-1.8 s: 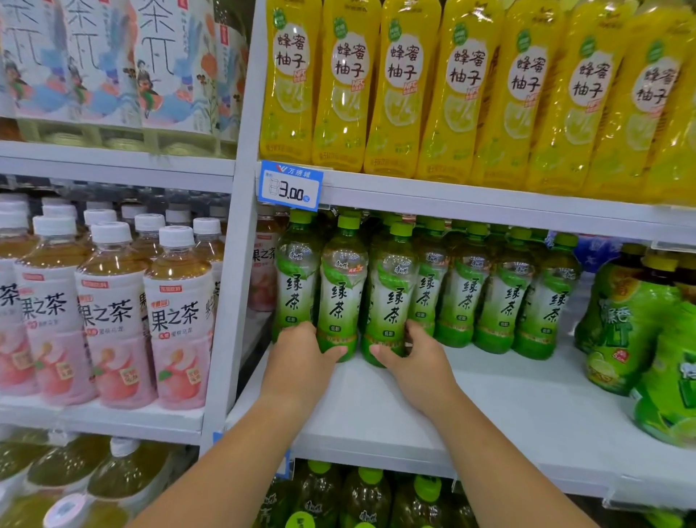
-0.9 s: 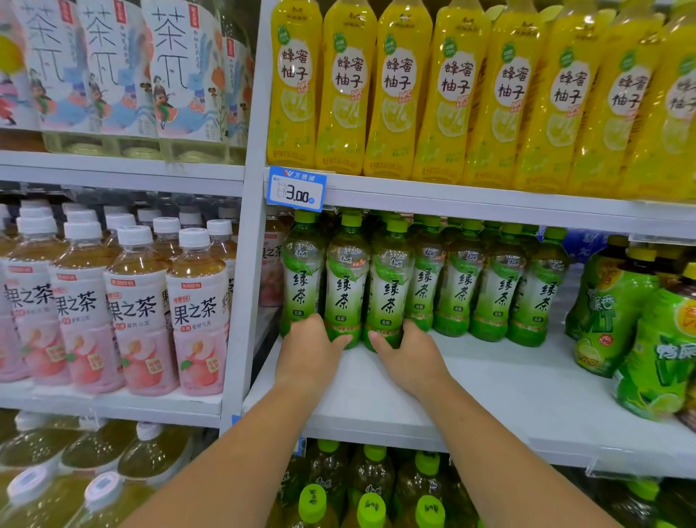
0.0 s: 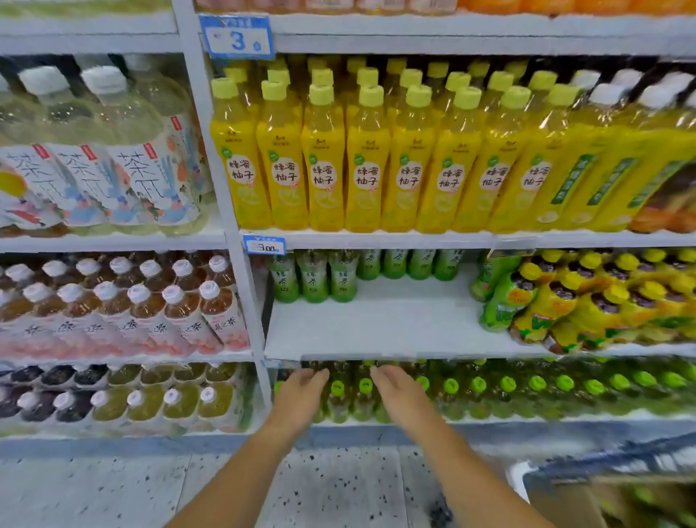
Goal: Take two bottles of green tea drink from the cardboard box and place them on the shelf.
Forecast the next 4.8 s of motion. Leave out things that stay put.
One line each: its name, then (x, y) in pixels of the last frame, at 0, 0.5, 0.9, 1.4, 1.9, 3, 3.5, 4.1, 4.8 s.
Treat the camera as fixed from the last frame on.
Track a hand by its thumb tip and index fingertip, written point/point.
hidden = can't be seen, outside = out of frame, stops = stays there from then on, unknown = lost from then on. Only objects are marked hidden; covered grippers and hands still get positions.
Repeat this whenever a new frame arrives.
green tea bottle: hidden outside outside outside outside outside outside outside (348, 407)
green tea bottle: hidden outside outside outside outside outside outside outside (448, 393)
left hand: (324, 367)/(322, 370) outside/(450, 494) outside outside outside outside outside outside (388, 444)/(362, 407)
right hand: (372, 365)/(374, 367) outside/(525, 524) outside outside outside outside outside outside (424, 424)/(444, 384)

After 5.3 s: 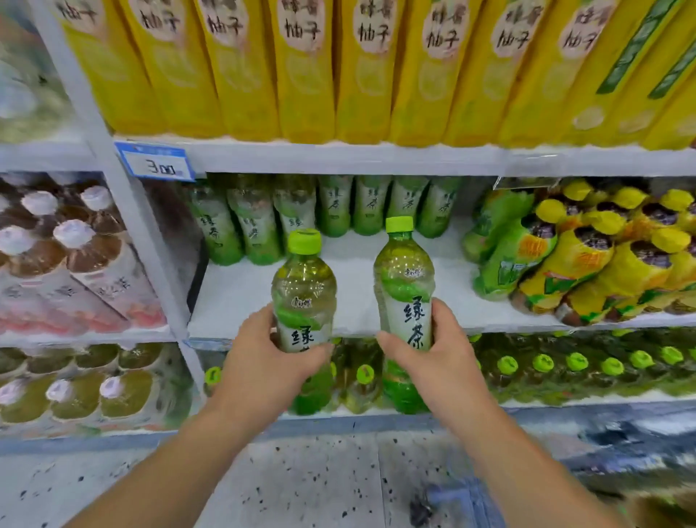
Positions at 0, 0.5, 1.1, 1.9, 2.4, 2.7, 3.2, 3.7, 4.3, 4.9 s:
green tea bottle: (304, 321) (330, 250) (334, 239) (338, 207) (338, 204) (337, 203) (339, 204) (337, 216) stops
green tea bottle: (406, 315) (394, 253) (392, 248) (385, 210) (380, 206) (379, 205) (380, 205) (379, 219) stops
left hand: (334, 344)/(318, 308) (348, 277)/(330, 260) (339, 293)/(318, 268) (344, 254)/(322, 275) (345, 248)/(327, 271) (344, 248)/(327, 271) (342, 248)/(325, 274) (333, 249)/(329, 269) (333, 363)/(335, 354) outside
right hand: (379, 333)/(400, 303) (365, 285)/(390, 245) (368, 297)/(381, 273) (366, 256)/(377, 236) (363, 248)/(373, 234) (361, 247)/(372, 234) (361, 247)/(374, 235) (380, 261)/(382, 256) (424, 383)/(427, 367) outside

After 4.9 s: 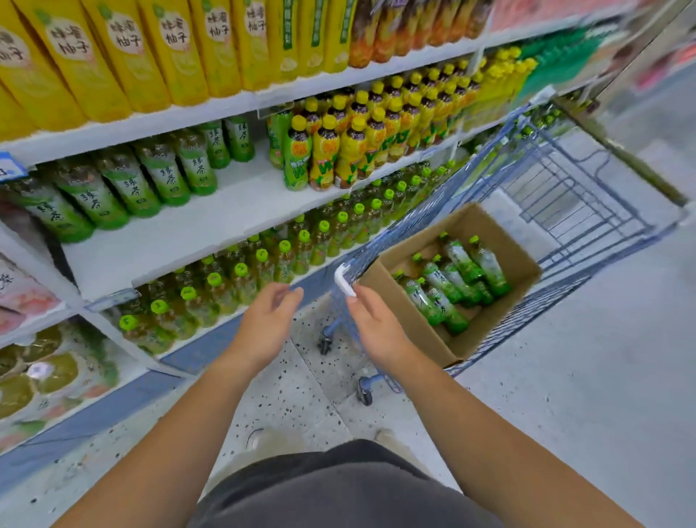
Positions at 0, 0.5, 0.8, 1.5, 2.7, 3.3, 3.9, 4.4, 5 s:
green tea bottle: hidden (401, 298) (401, 298) (401, 298) (398, 304) (419, 303) (454, 278) (415, 270) (294, 251)
green tea bottle: hidden (423, 294) (423, 294) (423, 294) (417, 298) (448, 294) (495, 263) (487, 243) (363, 208)
left hand: (298, 285)/(292, 282) (415, 282)/(397, 282) (455, 284)/(426, 288) (433, 291)/(405, 299) (406, 302)/(388, 312) (426, 300)/(404, 307) (464, 282)/(441, 271) (427, 273)/(409, 260) (316, 252)/(284, 240)
right hand: (348, 294)/(351, 283) (462, 289)/(451, 282) (498, 279)/(483, 275) (453, 283)/(449, 280) (416, 311)/(424, 299) (445, 304)/(442, 301) (486, 276)/(479, 269) (474, 260)/(472, 244) (358, 231)/(351, 211)

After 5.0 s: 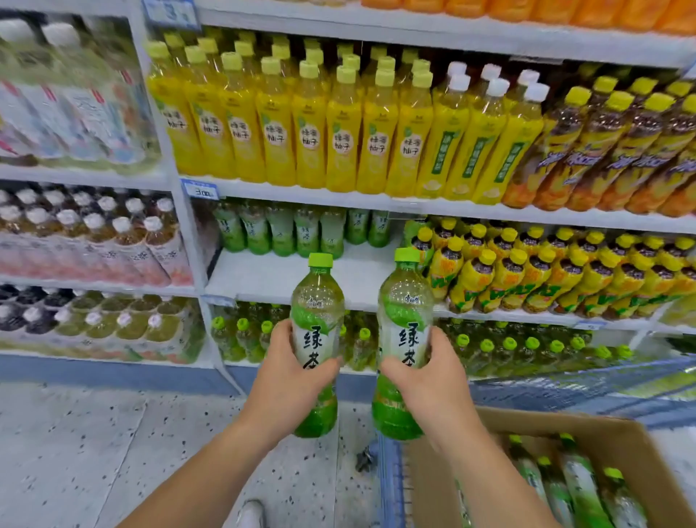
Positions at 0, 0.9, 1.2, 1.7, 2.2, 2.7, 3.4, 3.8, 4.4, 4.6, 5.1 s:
green tea bottle: (316, 344) (337, 257) (349, 252) (353, 250) (357, 235) (361, 226) (361, 224) (360, 223) (357, 233) stops
green tea bottle: (402, 343) (376, 260) (377, 259) (382, 255) (384, 239) (387, 230) (387, 229) (386, 228) (383, 236) stops
left hand: (340, 358)/(317, 328) (345, 277)/(339, 257) (358, 273)/(349, 252) (349, 286)/(342, 271) (356, 269)/(340, 277) (360, 258)/(343, 268) (359, 254)/(346, 260) (358, 256)/(347, 259) (344, 260)/(340, 257) (337, 269)/(334, 268) (302, 315)/(305, 322)
right hand: (384, 363)/(397, 338) (363, 274)/(378, 263) (365, 275)/(378, 261) (365, 281)/(379, 275) (371, 267)/(381, 261) (376, 258)/(388, 257) (376, 255)/(389, 252) (376, 255)/(389, 253) (372, 265)/(383, 264) (367, 274)/(375, 272) (360, 334)/(376, 332)

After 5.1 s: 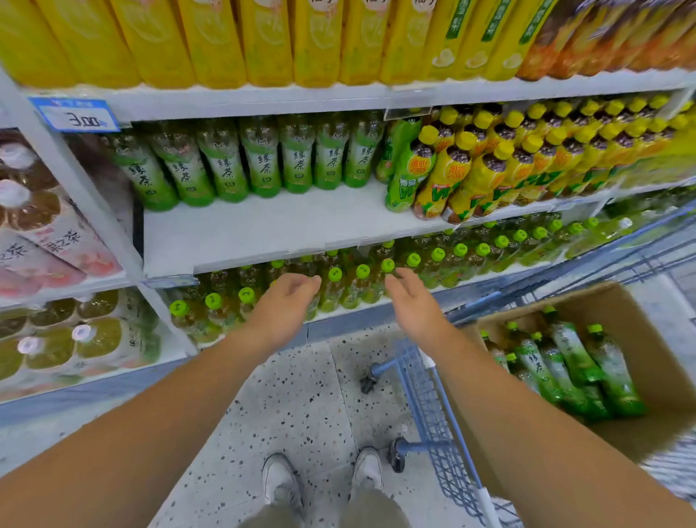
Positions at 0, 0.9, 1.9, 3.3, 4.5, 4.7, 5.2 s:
green tea bottle: (571, 346) (571, 346) (571, 346) (571, 364) (547, 383) (516, 397) (381, 522)
green tea bottle: (613, 370) (613, 370) (613, 370) (592, 370) (566, 376) (560, 377) (506, 446)
left hand: (316, 273)/(314, 278) (569, 443)/(515, 407) (597, 369)/(571, 367) (583, 373)/(571, 371) (576, 395)/(563, 381) (547, 411)/(535, 400) outside/(382, 523)
right hand: (390, 276)/(397, 267) (648, 449)/(609, 418) (658, 380)/(647, 378) (590, 383)/(583, 372) (564, 394)/(557, 377) (557, 403)/(559, 385) (488, 490)/(490, 453)

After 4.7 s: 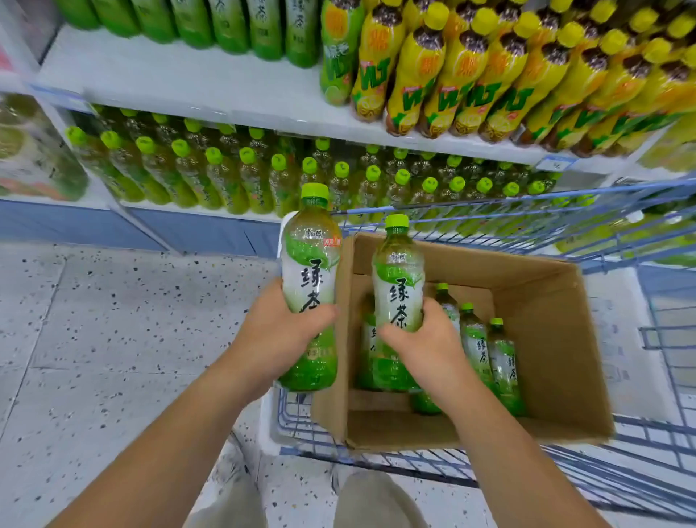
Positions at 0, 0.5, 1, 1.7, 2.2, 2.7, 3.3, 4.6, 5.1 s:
green tea bottle: (310, 288) outside outside outside outside outside outside outside outside
green tea bottle: (397, 304) (99, 230) outside (36, 20) (98, 2) (114, 12) outside outside outside
left hand: (336, 314)/(331, 299) outside outside outside (57, 30)/outside (81, 52)/(46, 21) (87, 39)/(43, 18) (67, 41)/(58, 40) (30, 36)/(39, 35)
right hand: (380, 329)/(393, 312) (58, 262)/(100, 236) outside (29, 60)/(52, 35) (84, 41)/(103, 8) (106, 75)/(121, 48) (106, 53)/(115, 30) (91, 41)/(126, 32) (99, 55)/(119, 53)

